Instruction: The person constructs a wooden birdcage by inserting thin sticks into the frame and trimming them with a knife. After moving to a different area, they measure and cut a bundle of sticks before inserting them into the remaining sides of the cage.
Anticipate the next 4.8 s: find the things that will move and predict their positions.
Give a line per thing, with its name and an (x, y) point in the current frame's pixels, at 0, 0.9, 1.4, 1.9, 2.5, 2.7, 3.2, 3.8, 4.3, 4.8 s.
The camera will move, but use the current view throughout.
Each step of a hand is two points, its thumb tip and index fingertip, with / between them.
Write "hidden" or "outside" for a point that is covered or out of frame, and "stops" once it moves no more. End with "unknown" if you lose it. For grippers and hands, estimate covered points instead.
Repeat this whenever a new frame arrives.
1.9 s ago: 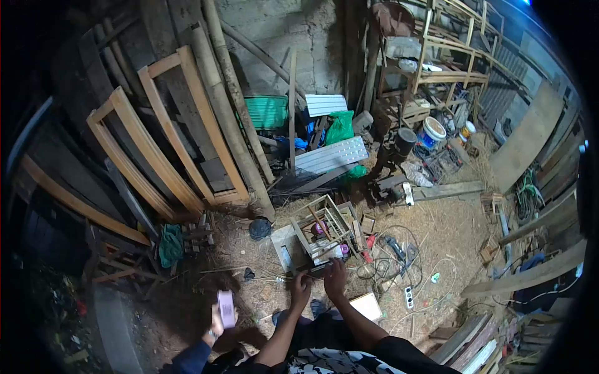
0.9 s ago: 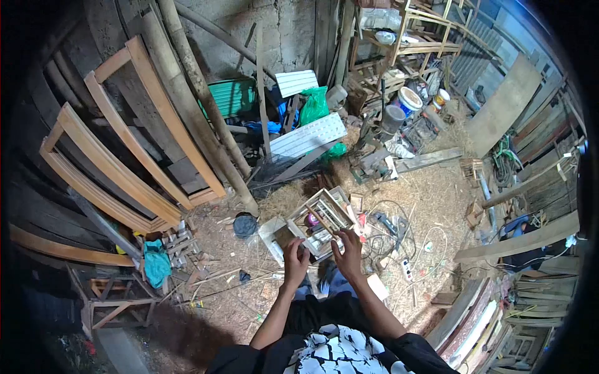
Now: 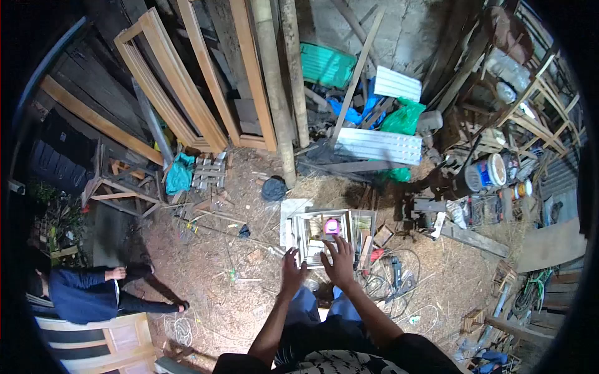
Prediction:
wooden birdcage frame: (323, 236) (323, 236) (316, 232) (324, 254) (323, 275) (323, 277) (319, 278) (326, 248) (328, 239) (329, 239)
left hand: (305, 261)/(297, 248) (303, 248)/(297, 228) (305, 253)/(300, 237) (307, 269)/(304, 258) (319, 289)/(320, 285) (319, 292)/(317, 290) (316, 291)/(312, 289) (307, 261)/(307, 266) (315, 264)/(312, 259) (318, 268)/(315, 265)
right hand: (321, 253)/(325, 239) (326, 237)/(327, 231) (327, 247)/(329, 244) (335, 272)/(337, 268) (336, 289)/(335, 288) (335, 290)/(334, 290) (334, 284)/(336, 283) (342, 271)/(356, 264) (349, 263)/(352, 255) (352, 269)/(355, 262)

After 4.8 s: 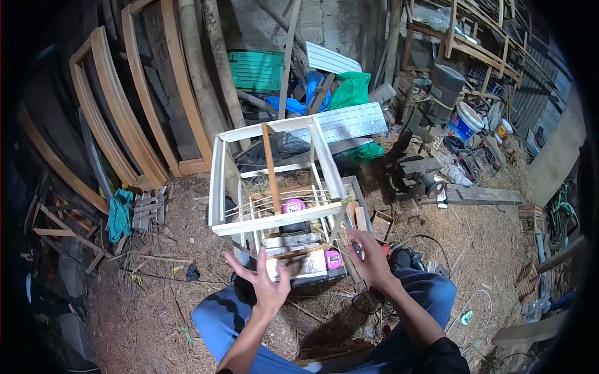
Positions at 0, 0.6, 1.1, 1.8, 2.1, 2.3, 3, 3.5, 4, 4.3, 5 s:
thin bamboo stick: hidden hidden hidden (358, 235) (371, 246) (360, 262) (382, 263) (367, 268) (361, 257) (358, 256) (357, 266)
left hand: (278, 262)/(263, 245) (337, 277)/(340, 269) (336, 279)/(339, 271) (332, 272)/(336, 261) (332, 275)/(338, 264) (324, 282)/(330, 271) (313, 283)/(313, 279) (302, 275)/(301, 271) (303, 274)/(302, 270) (302, 271)/(300, 268) (302, 276)/(300, 274)
right hand: (350, 247)/(349, 228) (348, 259)/(351, 252) (347, 255)/(350, 250) (360, 230)/(358, 221) (372, 245)/(372, 232) (359, 266)/(356, 253) (331, 284)/(324, 277) (318, 280)/(312, 271) (321, 276)/(311, 268) (314, 274)/(309, 268) (315, 276)/(310, 272)

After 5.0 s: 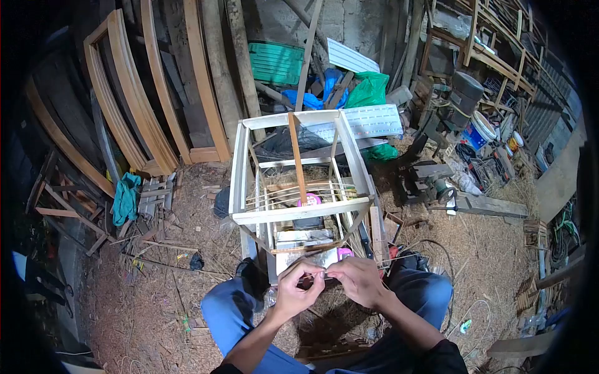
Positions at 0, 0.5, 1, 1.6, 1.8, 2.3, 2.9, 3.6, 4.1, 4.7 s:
thin bamboo stick: (376, 265) (371, 269) (362, 272) (351, 267) (345, 280) (344, 280) (346, 285) (345, 287) (341, 281) (339, 275)
left hand: (320, 271)/(318, 270) (325, 280)/(323, 280) (325, 277)/(320, 278) (308, 263)/(306, 263) (313, 265)/(307, 268) (319, 272)/(314, 270) (317, 269)/(311, 270) (312, 267)/(305, 269) (312, 266)/(307, 269) (296, 258)/(292, 262)
right hand: (332, 272)/(328, 268) (332, 276)/(332, 278) (326, 272)/(329, 273) (320, 265)/(320, 254) (319, 268)/(317, 263) (328, 261)/(325, 262) (325, 265)/(318, 260) (330, 269)/(324, 269) (340, 273)/(335, 280) (367, 270)/(361, 281)

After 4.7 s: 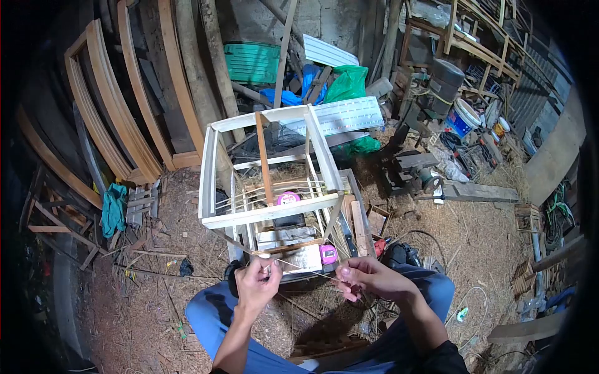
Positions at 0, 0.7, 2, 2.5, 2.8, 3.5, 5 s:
left hand: (273, 259)/(269, 264) (280, 265)/(268, 241) (329, 267)/(330, 260) (333, 263)/(334, 257) (333, 263)/(335, 257) (332, 265)/(333, 258) (328, 271)/(330, 256)
right hand: (344, 269)/(340, 280) (336, 271)/(330, 274) (345, 239)/(346, 237) (343, 237)/(346, 235) (343, 234)/(349, 234) (343, 237)/(347, 237) (374, 215)/(374, 209)

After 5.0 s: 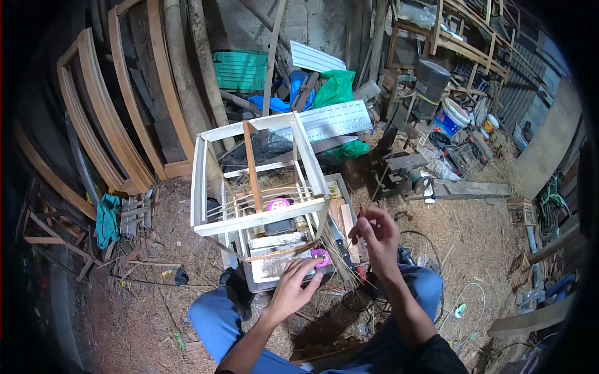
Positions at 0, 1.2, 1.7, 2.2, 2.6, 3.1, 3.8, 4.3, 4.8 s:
wooden birdcage frame: (261, 185) (261, 185) (261, 185) (257, 206) (257, 209) (259, 209) (252, 205) (259, 187) (259, 187)
thin bamboo stick: (369, 206) (341, 268) (364, 194) (400, 212) (395, 215) (388, 219) (362, 202) (343, 269) (314, 302)
left hand: (319, 274)/(321, 259) (272, 293)/(268, 291) (254, 221)/(241, 197) (277, 269)/(252, 242) (282, 276)/(254, 247) (280, 280)/(257, 257) (275, 264)/(248, 232) (265, 234)/(250, 204) (264, 247)/(250, 222)
right hand: (362, 217)/(361, 212) (314, 283)/(314, 278) (319, 198)/(318, 191) (334, 233)/(324, 224) (331, 240)/(325, 230) (336, 241)/(318, 229) (366, 197)/(366, 192) (334, 250)/(330, 236) (318, 261)/(315, 250)

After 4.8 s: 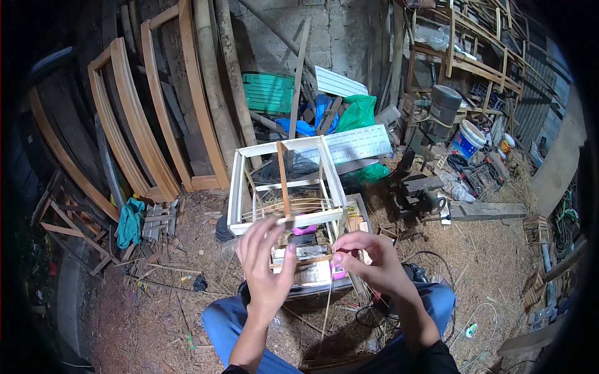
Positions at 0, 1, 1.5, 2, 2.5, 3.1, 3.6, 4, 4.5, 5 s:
thin bamboo stick: (329, 293) (324, 298) (310, 294) (291, 289) (288, 290) (289, 312) (293, 312) (298, 300) (300, 301) (294, 284)
black-handled knife: (352, 251) (352, 251) (366, 248) (359, 224) (239, 303) (292, 275) (298, 277) (313, 256) (316, 258) (317, 236)
left hand: (291, 245)/(282, 223) (324, 283)/(326, 280) (310, 283)/(315, 280) (297, 259)/(302, 231) (279, 291)/(296, 270) (295, 287)/(312, 258) (299, 288)/(316, 262) (301, 283)/(317, 257) (311, 283)/(321, 257) (293, 275)/(294, 253)
right hand: (335, 258)/(334, 249) (356, 260)/(363, 255) (369, 251)/(375, 249) (378, 222)/(376, 213) (312, 289)/(320, 265) (339, 270)/(355, 243) (344, 267)/(352, 245) (350, 256)/(363, 231) (355, 260)/(363, 239) (350, 246)/(358, 231)

